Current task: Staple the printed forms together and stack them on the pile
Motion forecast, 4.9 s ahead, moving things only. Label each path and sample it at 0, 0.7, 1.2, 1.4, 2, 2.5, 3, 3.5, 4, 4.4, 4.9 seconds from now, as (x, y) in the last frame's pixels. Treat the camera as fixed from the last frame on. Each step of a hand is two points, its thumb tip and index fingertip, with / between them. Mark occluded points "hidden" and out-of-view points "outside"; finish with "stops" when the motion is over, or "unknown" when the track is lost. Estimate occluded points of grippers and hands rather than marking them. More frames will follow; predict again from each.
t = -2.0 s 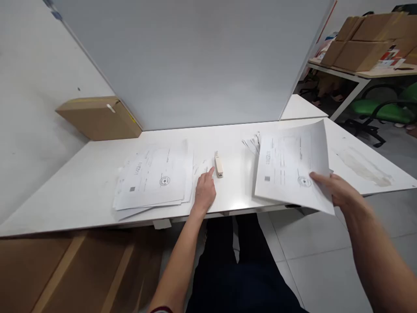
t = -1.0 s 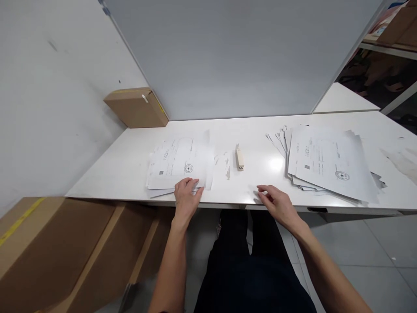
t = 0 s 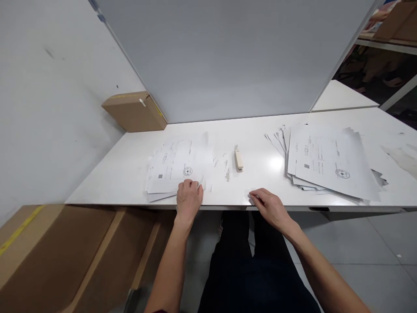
stamped printed form set: (180, 164) (223, 184) (247, 187) (248, 187) (248, 186) (244, 192) (263, 183) (264, 139) (257, 154) (268, 165) (250, 178)
left hand: (200, 186)/(199, 186) (233, 214)/(234, 213) (205, 181)/(197, 174) (204, 181)/(196, 175) (199, 184)/(200, 187) (270, 223)/(265, 229) (228, 183)/(213, 171) (224, 151)/(223, 143) (228, 156)/(227, 147) (218, 172)/(205, 150) (223, 187)/(222, 186)
right hand: (253, 197)/(248, 196) (245, 196)/(243, 202) (268, 201)/(264, 204) (268, 201)/(264, 205) (268, 200)/(262, 202) (275, 199)/(267, 211) (294, 200)/(286, 198) (285, 167)/(278, 159) (275, 172)/(268, 169) (321, 151)/(317, 154) (298, 166)/(305, 176)

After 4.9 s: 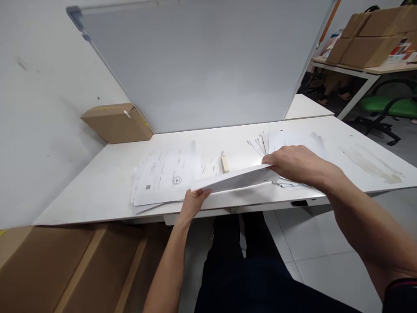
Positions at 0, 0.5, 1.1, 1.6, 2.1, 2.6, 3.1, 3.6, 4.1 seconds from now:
stamped printed form set: (233, 179) (250, 177) (260, 218) (264, 209) (277, 193) (298, 161) (294, 162) stops
left hand: (211, 191)/(210, 191) (202, 176)/(202, 175) (222, 182)/(220, 174) (221, 179)/(226, 169) (218, 179)/(218, 165) (205, 191)/(203, 185) (190, 199)/(183, 193) (184, 196)/(187, 194) (191, 194)/(191, 195)
right hand: (271, 165)/(278, 173) (286, 172)/(295, 180) (278, 215)/(273, 223) (281, 207)/(279, 217) (297, 197)/(295, 203) (322, 156)/(328, 152) (240, 192)/(236, 188) (231, 196)/(227, 196) (219, 192)/(217, 193)

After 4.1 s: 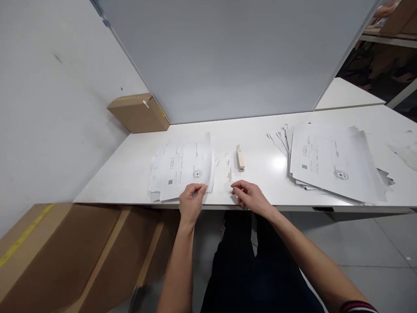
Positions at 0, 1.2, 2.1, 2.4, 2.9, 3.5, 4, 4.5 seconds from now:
stamped printed form set: (186, 169) (187, 168) (197, 171) (197, 170) (197, 170) (187, 173) (193, 169) (186, 171)
left hand: (204, 187)/(205, 188) (202, 184)/(201, 187) (213, 191)/(213, 192) (214, 191)/(215, 195) (210, 190)/(212, 193) (206, 192)/(205, 195) (190, 196)/(193, 197) (170, 203)/(164, 202)
right hand: (234, 189)/(231, 189) (226, 190)/(225, 193) (212, 186)/(216, 189) (214, 188)/(214, 189) (219, 184)/(219, 191) (207, 182)/(208, 184) (219, 185)/(212, 180) (219, 195)/(216, 196)

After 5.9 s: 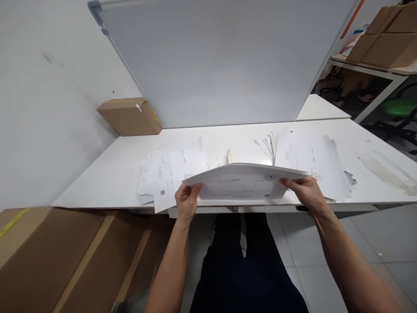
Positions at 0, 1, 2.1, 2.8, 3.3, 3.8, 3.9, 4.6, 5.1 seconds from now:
stamped printed form set: (241, 182) (240, 182) (214, 198) (238, 154) (249, 183) (265, 220) (265, 216) (270, 210) (311, 161)
left hand: (200, 185)/(197, 181) (206, 184)/(206, 182) (192, 203)/(192, 191) (210, 171)/(210, 162) (218, 177)/(219, 173) (224, 180)/(226, 171) (224, 178)/(227, 168) (222, 179)/(229, 166) (230, 185)/(235, 175)
right hand: (282, 180)/(280, 176) (271, 182)/(269, 180) (255, 209)/(247, 193) (260, 171)/(255, 166) (274, 193)/(271, 198) (283, 221)/(275, 224) (282, 217)/(274, 218) (286, 211)/(281, 213) (327, 163)/(330, 169)

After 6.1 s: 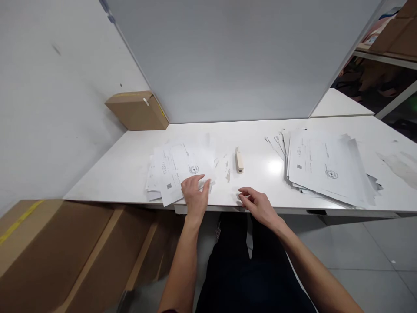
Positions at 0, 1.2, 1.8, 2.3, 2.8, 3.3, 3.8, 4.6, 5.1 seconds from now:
printed form set with blank-backed sheet: (183, 171) (254, 188) (256, 189) (256, 189) (256, 189) (255, 190) (249, 171) (256, 163) (287, 182)
left hand: (209, 180)/(204, 176) (202, 194)/(202, 191) (198, 188)/(196, 182) (199, 187)/(195, 184) (184, 174)/(183, 178) (225, 191)/(226, 191) (254, 206)/(256, 206) (202, 191)/(210, 189) (195, 187)/(203, 184)
right hand: (241, 196)/(238, 192) (275, 193)/(270, 190) (278, 194)/(273, 190) (278, 195)/(274, 191) (279, 194)/(273, 190) (276, 197)/(268, 192) (279, 190)/(285, 173) (269, 190)/(265, 189) (297, 191)/(300, 201)

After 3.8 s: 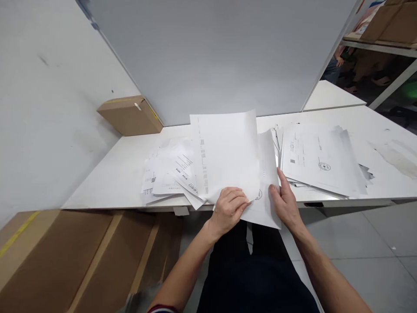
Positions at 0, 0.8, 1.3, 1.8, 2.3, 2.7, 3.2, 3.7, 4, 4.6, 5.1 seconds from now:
printed form set with blank-backed sheet: (238, 170) (247, 161) (279, 177) (282, 187) (271, 197) (271, 201) (273, 215) (288, 189) (264, 136) (257, 153) (254, 159)
left hand: (248, 204)/(249, 203) (197, 192)/(205, 190) (190, 188)/(199, 185) (189, 190)/(194, 180) (237, 210)/(237, 220) (241, 231)/(236, 235) (247, 211)/(252, 215) (250, 204)/(247, 209) (225, 160)/(221, 153) (226, 157)/(226, 147) (215, 169)/(198, 149)
right hand: (272, 185)/(278, 169) (262, 186)/(259, 186) (289, 186)/(293, 195) (298, 192)/(296, 192) (291, 209)/(288, 209) (293, 214)/(291, 212) (300, 227)/(308, 205) (316, 208)/(309, 197) (302, 159)/(297, 148) (272, 165)/(269, 158) (298, 144)/(301, 153)

